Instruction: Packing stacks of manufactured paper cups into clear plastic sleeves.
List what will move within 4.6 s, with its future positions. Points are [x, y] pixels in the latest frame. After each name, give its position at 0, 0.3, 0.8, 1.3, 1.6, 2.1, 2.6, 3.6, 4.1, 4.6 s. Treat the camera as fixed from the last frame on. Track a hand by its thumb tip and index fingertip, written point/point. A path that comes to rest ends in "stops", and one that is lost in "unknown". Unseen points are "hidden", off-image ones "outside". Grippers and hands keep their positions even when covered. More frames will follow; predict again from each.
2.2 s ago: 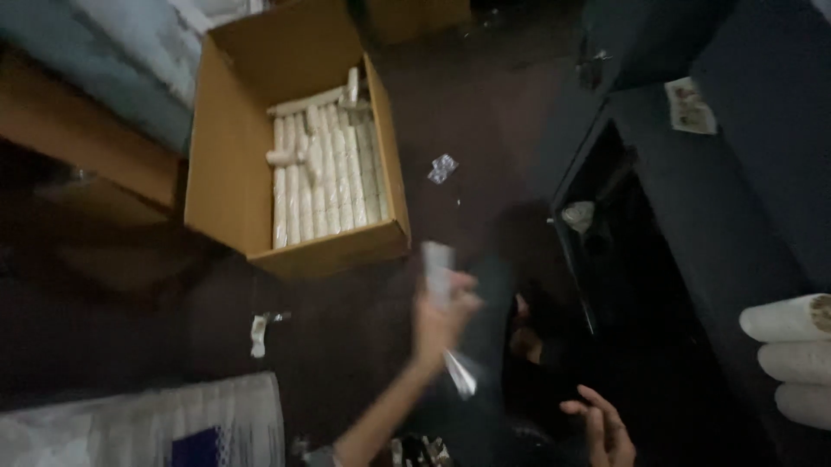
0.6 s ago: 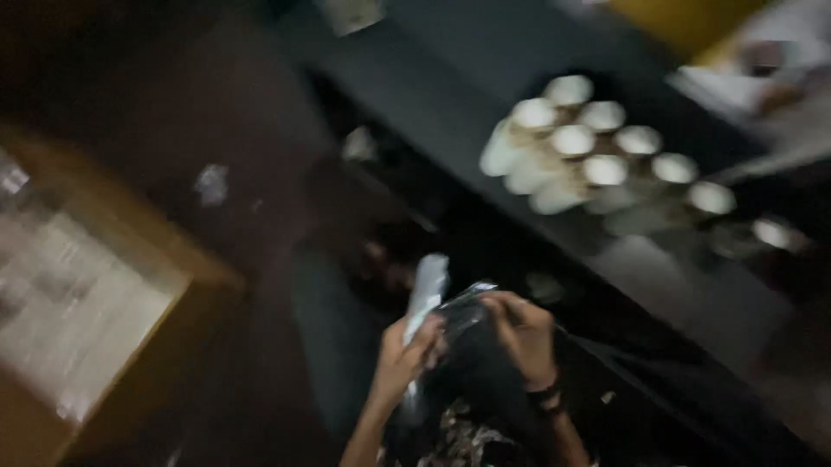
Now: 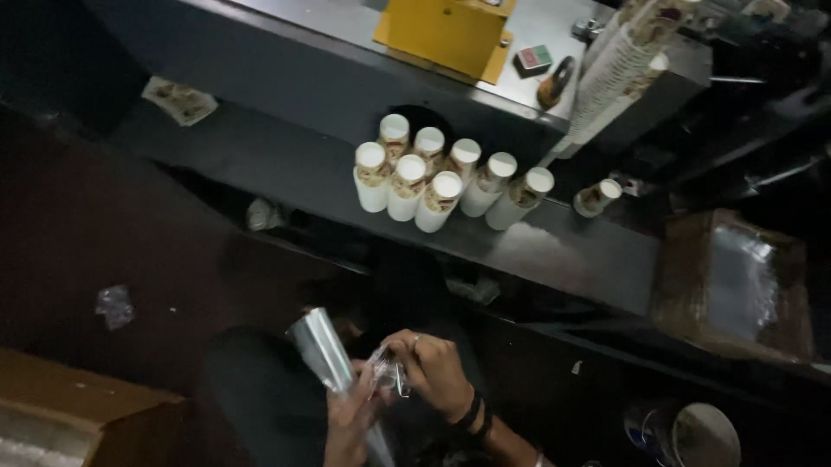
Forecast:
bundle of clear plastic sleeves: [340, 376] [348, 384] [385, 402] [379, 265] [390, 225] [389, 228] [394, 235] [344, 418] [333, 441] outside
clear plastic sleeve: [387, 376] [391, 387] [395, 450] [423, 295] [428, 211] [428, 221] [428, 231] outside outside outside
short stack of paper cups: [439, 201] [439, 201] [439, 201] [439, 201] [439, 201] [446, 209] [451, 228] outside outside outside
left hand: [369, 370]/[372, 364] [374, 380]/[374, 377] [408, 403]/[409, 414] [416, 256]/[424, 257] [414, 197]/[421, 195] [415, 200]/[420, 198] [417, 210]/[422, 208] [367, 410]/[370, 406] [346, 419]/[354, 401] outside
right hand: [393, 342]/[388, 342] [410, 343]/[406, 369] [396, 414]/[409, 422] [453, 233]/[449, 231] [453, 166]/[450, 160] [454, 170]/[451, 164] [452, 196]/[441, 186] outside [344, 399]/[331, 393] [466, 425]/[375, 452]

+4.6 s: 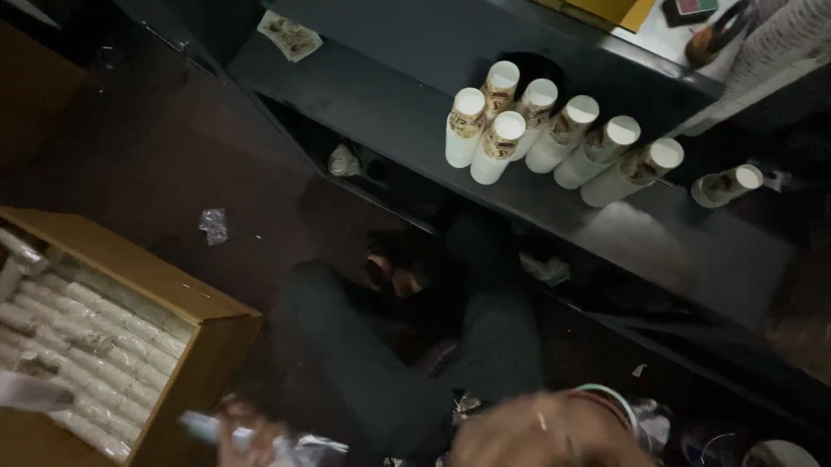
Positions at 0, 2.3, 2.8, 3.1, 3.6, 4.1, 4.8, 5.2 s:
bundle of clear plastic sleeves: [260, 441] [343, 324] [284, 309] [261, 344] [442, 372] [456, 369] [422, 347] [419, 345]
long stack of paper cups: hidden [599, 337] [373, 358] [368, 323] [608, 298] [644, 259] [604, 172] [580, 161]
left hand: [270, 432]/[288, 419] [344, 301]/[378, 267] [295, 289]/[323, 270] [227, 316]/[247, 289] [432, 327]/[459, 324] [457, 318]/[488, 322] [419, 309]/[435, 307] [417, 310]/[433, 308]
right hand: [568, 417]/[467, 418] [453, 396]/[468, 357] outside/[410, 433] [465, 385]/[456, 352] [491, 343]/[525, 286] [476, 331]/[486, 301] [510, 202]/[572, 148] [493, 195]/[530, 148]

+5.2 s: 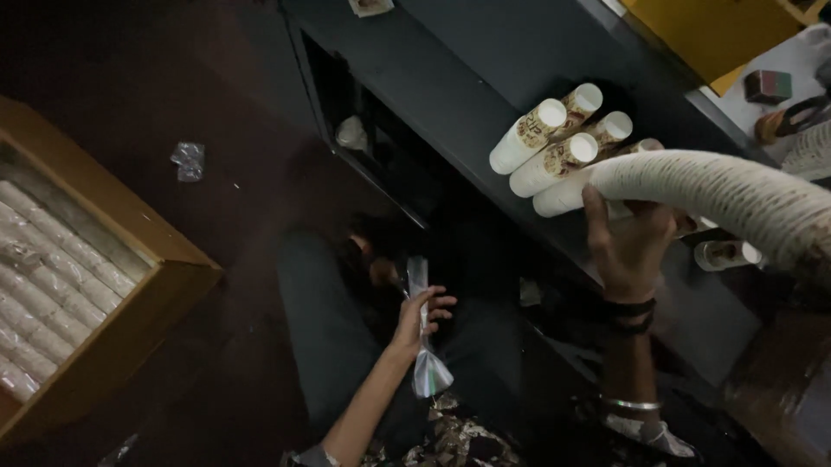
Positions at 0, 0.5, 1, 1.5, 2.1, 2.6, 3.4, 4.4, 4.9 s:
long stack of paper cups: [695, 179] [721, 168] [740, 193] [690, 239] [673, 195] [717, 164] [679, 271] [703, 233] [684, 281]
right hand: [587, 191]/[644, 156] [608, 180]/[677, 140] [655, 211]/[729, 163] [611, 241]/[651, 228] [611, 213]/[654, 200] [632, 207]/[679, 190] [659, 273]/[721, 271] [674, 237]/[716, 228] [668, 282]/[696, 276]

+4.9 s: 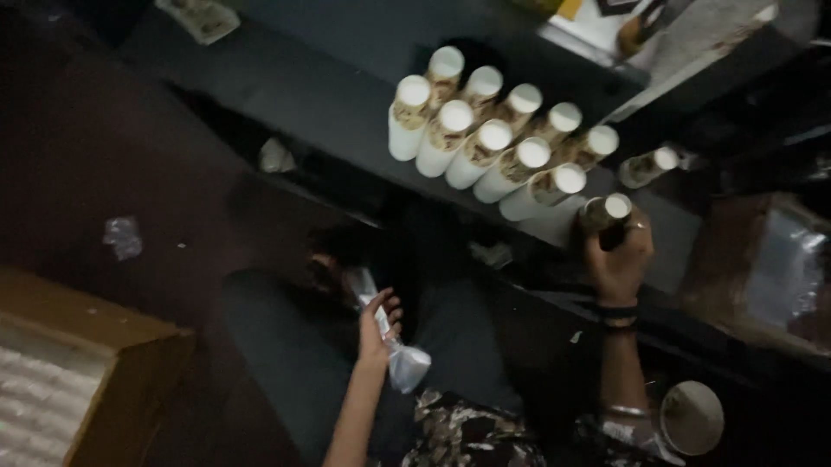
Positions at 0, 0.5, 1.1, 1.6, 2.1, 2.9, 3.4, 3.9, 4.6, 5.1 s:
bundle of clear plastic sleeves: [383, 327] [380, 325] [385, 335] [392, 341] [407, 345] [418, 344] [417, 340] [412, 341] [379, 345] [382, 340]
clear plastic sleeve: hidden hidden hidden hidden hidden hidden [441, 295] [454, 293] [424, 260] [394, 361]
left hand: [382, 292]/[389, 288] [377, 294]/[384, 289] [390, 338]/[383, 302] [425, 341]/[410, 303] [433, 347]/[398, 291] [440, 338]/[441, 321] [432, 327]/[435, 309] [433, 339]/[424, 313] [403, 322]/[407, 322] [392, 329]/[396, 317]
right hand: [593, 218]/[616, 204] [625, 179]/[688, 149] [388, 331]/[386, 318] [416, 316]/[417, 314] [419, 303]/[418, 289] [435, 289]/[434, 265] [448, 278]/[437, 272] [486, 244]/[484, 243] [491, 249]/[485, 248] [408, 320]/[390, 310]

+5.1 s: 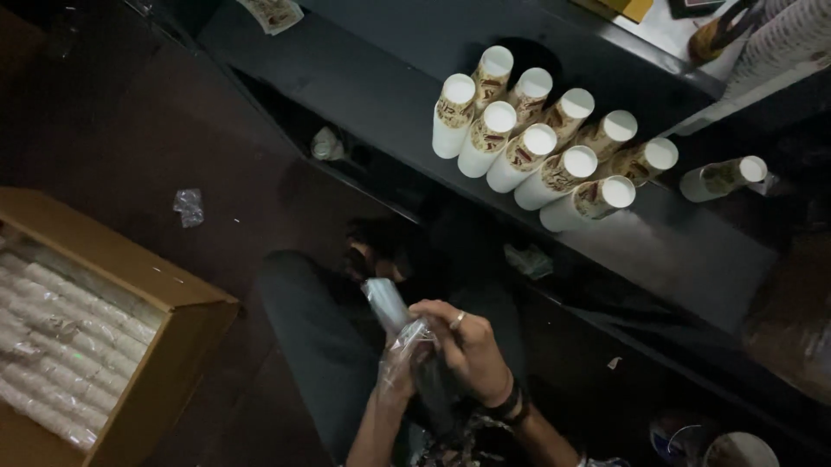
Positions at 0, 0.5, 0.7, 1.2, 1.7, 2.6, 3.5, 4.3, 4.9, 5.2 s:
bundle of clear plastic sleeves: [405, 335] [388, 338] [398, 334] [400, 335] [432, 362] [516, 254] [402, 373] [224, 422] [428, 376] [424, 371]
short stack of paper cups: [587, 204] [587, 204] [587, 204] [587, 204] [587, 204] [589, 211] [442, 387] [26, 326] hidden hidden
clear plastic sleeve: [413, 357] [414, 352] [412, 386] [439, 359] [447, 393] [576, 229] [440, 380] [26, 326] hidden hidden
left hand: [416, 326]/[422, 314] [426, 318]/[419, 315] [427, 319]/[426, 318] [420, 333]/[427, 332] [446, 364]/[441, 380] [540, 218]/[544, 220] [425, 347]/[421, 355] [208, 395]/[214, 368] [428, 357]/[459, 362] [441, 348]/[468, 346]
right hand: [429, 318]/[413, 306] [439, 312]/[430, 303] [444, 309]/[438, 306] [462, 298]/[463, 322] [453, 371]/[449, 377] [591, 210]/[610, 205] [450, 300]/[432, 294] [442, 309]/[435, 330] [448, 309]/[452, 347] [446, 301]/[432, 317]

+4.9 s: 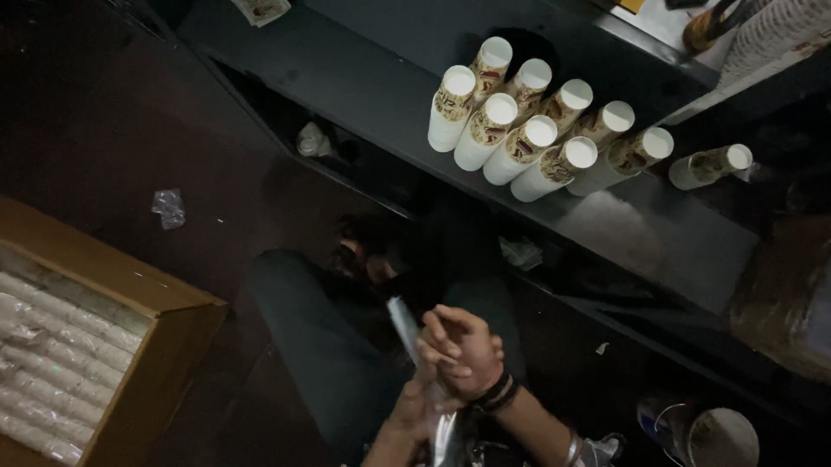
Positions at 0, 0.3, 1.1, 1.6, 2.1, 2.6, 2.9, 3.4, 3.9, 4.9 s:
bundle of clear plastic sleeves: [426, 370] [423, 365] [391, 355] [380, 353] [381, 329] [407, 332] [389, 337] [397, 328] [410, 337] [477, 223]
short stack of paper cups: [554, 169] [554, 169] [554, 169] [554, 169] [554, 169] [554, 169] [554, 169] [554, 169] [554, 169] [535, 197]
clear plastic sleeve: hidden hidden hidden hidden hidden [426, 292] [429, 306] [386, 345] [366, 363] [525, 208]
left hand: [426, 351]/[456, 355] [438, 342]/[465, 339] [384, 319]/[416, 308] [380, 321]/[407, 308] [398, 315]/[399, 298] [425, 340]/[410, 293] [411, 326]/[419, 323] [427, 323]/[431, 306] [434, 332]/[434, 333] [505, 194]/[503, 189]
right hand: [446, 302]/[452, 340] [443, 295]/[430, 311] [406, 351]/[397, 359] [420, 348]/[388, 341] [407, 344]/[397, 308] [426, 315]/[432, 310] [445, 299]/[445, 297] [436, 300]/[425, 292] [441, 337]/[443, 348] [540, 184]/[556, 172]

